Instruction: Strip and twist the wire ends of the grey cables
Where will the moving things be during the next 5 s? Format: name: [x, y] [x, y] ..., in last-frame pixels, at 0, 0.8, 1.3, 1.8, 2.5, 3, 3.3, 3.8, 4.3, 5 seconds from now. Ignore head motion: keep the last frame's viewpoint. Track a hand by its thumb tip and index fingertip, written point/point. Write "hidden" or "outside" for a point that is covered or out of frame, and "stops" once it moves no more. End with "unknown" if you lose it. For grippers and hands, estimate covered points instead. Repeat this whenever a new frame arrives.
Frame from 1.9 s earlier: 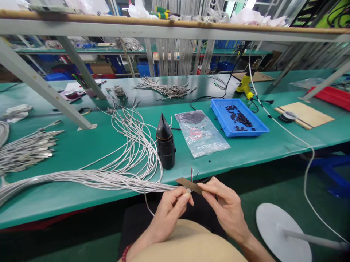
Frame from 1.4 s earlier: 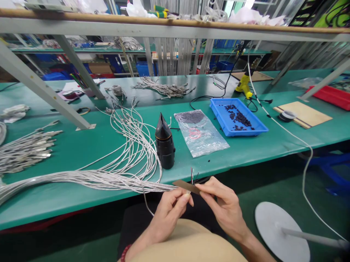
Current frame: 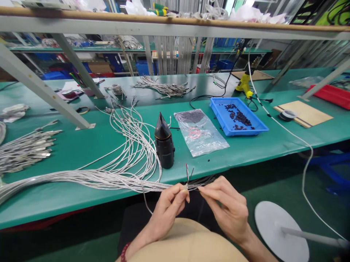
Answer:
flat metal blade: [189, 188] [183, 191] [182, 191] [181, 190] [185, 186] stops
left hand: [187, 190]/[187, 204] [185, 192]/[187, 203] [186, 194]/[188, 203] stops
right hand: [205, 193]/[199, 188] [207, 197]/[198, 194] [206, 198]/[196, 195] [203, 197]/[194, 195] [201, 193]/[195, 189] stops

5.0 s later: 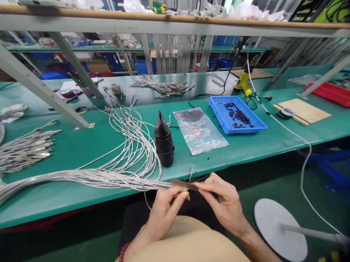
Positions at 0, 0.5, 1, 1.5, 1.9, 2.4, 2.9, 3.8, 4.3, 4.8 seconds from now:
flat metal blade: [185, 185] [201, 173] [182, 189] [181, 188] [185, 186] [182, 186] [181, 186] [184, 182] stops
grey cable with exposed wire ends: [186, 190] [183, 186] [184, 184] [184, 184] [182, 184] [183, 183] [182, 182] [184, 187] stops
right hand: [201, 189]/[194, 185] [206, 187]/[201, 180] [203, 191]/[193, 187] [204, 192]/[192, 188] [203, 188]/[193, 181] [202, 191]/[191, 186] [202, 190]/[191, 185] [200, 188]/[191, 180] stops

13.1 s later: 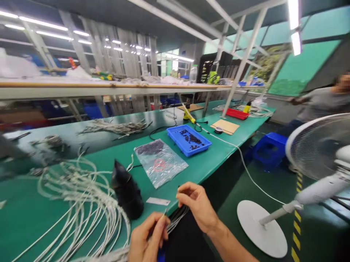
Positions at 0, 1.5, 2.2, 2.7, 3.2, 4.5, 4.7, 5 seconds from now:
grey cable with exposed wire ends: [164, 215] [160, 217] [161, 216] [159, 218] [159, 218] [158, 221] [155, 224] [152, 225]
left hand: [169, 219]/[171, 229] [162, 216]/[162, 237] [163, 217]/[164, 237] [162, 218]/[161, 237] [160, 218]/[163, 234] [156, 227]/[164, 242] [155, 228]/[164, 238] [152, 229]/[160, 242]
right hand: [176, 197]/[178, 193] [164, 211]/[164, 204] [163, 212]/[164, 205] [162, 215]/[162, 209] [161, 216]/[160, 206] [159, 212]/[159, 203] [158, 214]/[158, 211] [154, 215]/[153, 216]

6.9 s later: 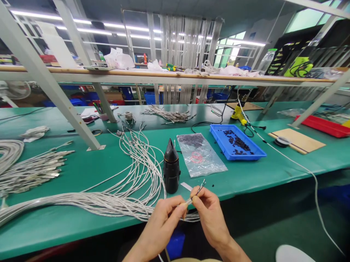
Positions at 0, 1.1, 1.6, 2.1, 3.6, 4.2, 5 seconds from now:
grey cable with exposed wire ends: [188, 202] [183, 199] [184, 200] [183, 200] [183, 198] [182, 197] [184, 199]
left hand: [188, 202]/[181, 223] [182, 200]/[175, 222] stops
right hand: [191, 196]/[193, 203] [186, 200]/[187, 197] [187, 197]/[187, 199] [185, 195]/[185, 196] [185, 192]/[185, 194] [183, 192]/[182, 193] [186, 194]/[186, 198]

